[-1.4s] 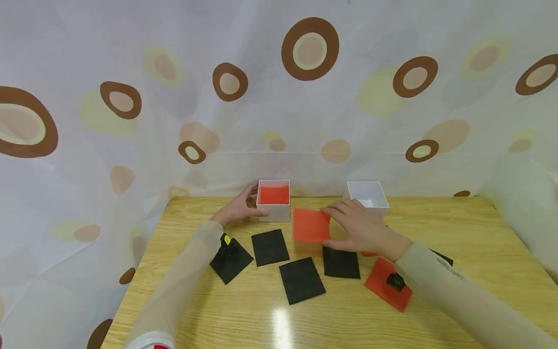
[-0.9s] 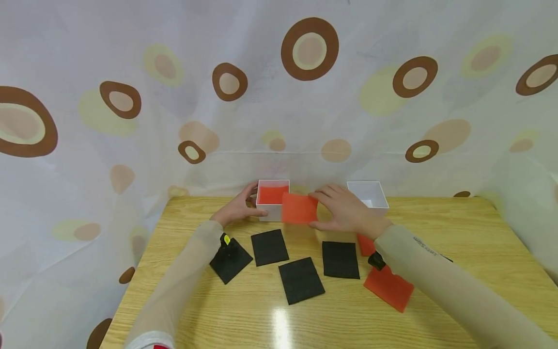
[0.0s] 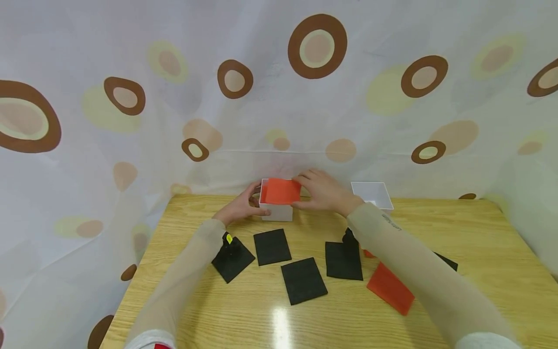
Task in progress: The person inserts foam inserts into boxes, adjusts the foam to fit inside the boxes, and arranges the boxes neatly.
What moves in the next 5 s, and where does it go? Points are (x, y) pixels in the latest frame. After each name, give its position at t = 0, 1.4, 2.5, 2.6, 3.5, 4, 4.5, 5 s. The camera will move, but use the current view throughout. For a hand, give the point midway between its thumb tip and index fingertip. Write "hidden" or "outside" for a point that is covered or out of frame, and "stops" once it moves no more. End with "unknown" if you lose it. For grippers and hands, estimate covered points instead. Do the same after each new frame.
right hand: (299, 192) (290, 192) (295, 200) (295, 201) (293, 198) (290, 202) (294, 203) (288, 199)

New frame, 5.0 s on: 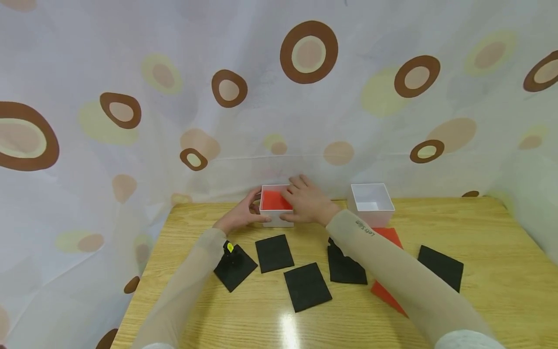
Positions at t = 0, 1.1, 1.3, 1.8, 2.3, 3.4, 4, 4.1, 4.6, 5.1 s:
right hand: (288, 204) (284, 206) (278, 209) (272, 210) (273, 209) (322, 209) (361, 225) (367, 228) (392, 249) (402, 280)

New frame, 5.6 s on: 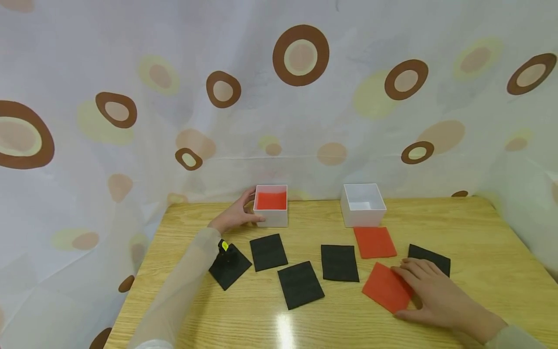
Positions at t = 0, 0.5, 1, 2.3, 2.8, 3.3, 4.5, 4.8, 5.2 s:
red foam square: (388, 288) (387, 288) (384, 286) (369, 270) (359, 277) (357, 281) (311, 218) (301, 209) (287, 201)
right hand: (393, 286) (396, 289) (394, 286) (384, 268) (371, 273) (368, 279) (328, 217) (317, 209) (304, 201)

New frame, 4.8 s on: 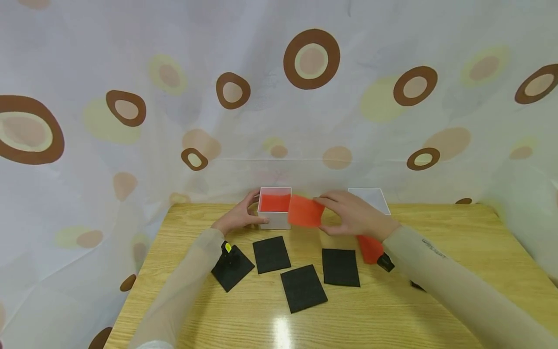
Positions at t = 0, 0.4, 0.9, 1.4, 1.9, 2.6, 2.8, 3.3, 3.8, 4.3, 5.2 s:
red foam square: (306, 211) (293, 203) (278, 196) (276, 198) (275, 200) (274, 200) (275, 201) (273, 201) (274, 201) (275, 201) (267, 203)
right hand: (322, 212) (309, 204) (295, 196) (289, 194) (290, 199) (293, 210) (293, 211) (287, 216) (289, 208) (291, 206) (270, 205)

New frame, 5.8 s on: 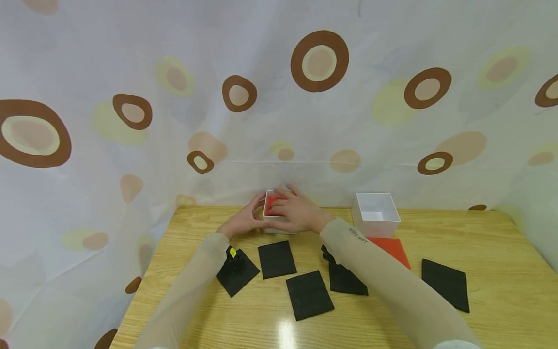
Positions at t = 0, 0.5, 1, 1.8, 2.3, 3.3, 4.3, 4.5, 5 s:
right hand: (276, 218) (288, 203) (293, 197) (292, 201) (298, 201) (343, 214) (400, 252) (399, 253) (396, 254)

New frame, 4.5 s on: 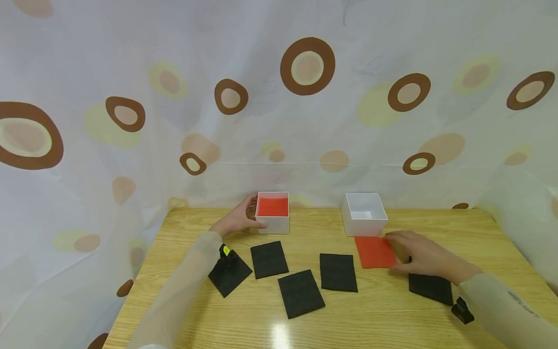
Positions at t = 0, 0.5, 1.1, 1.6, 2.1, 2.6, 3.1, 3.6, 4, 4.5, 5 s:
red foam square: (377, 252) (378, 250) (379, 254) (380, 254) (377, 255) (369, 252) (353, 242) (331, 234) (315, 228) (296, 217) (285, 209)
right hand: (387, 251) (384, 251) (387, 254) (388, 254) (386, 253) (381, 250) (365, 238) (351, 233) (335, 225) (316, 216) (307, 209)

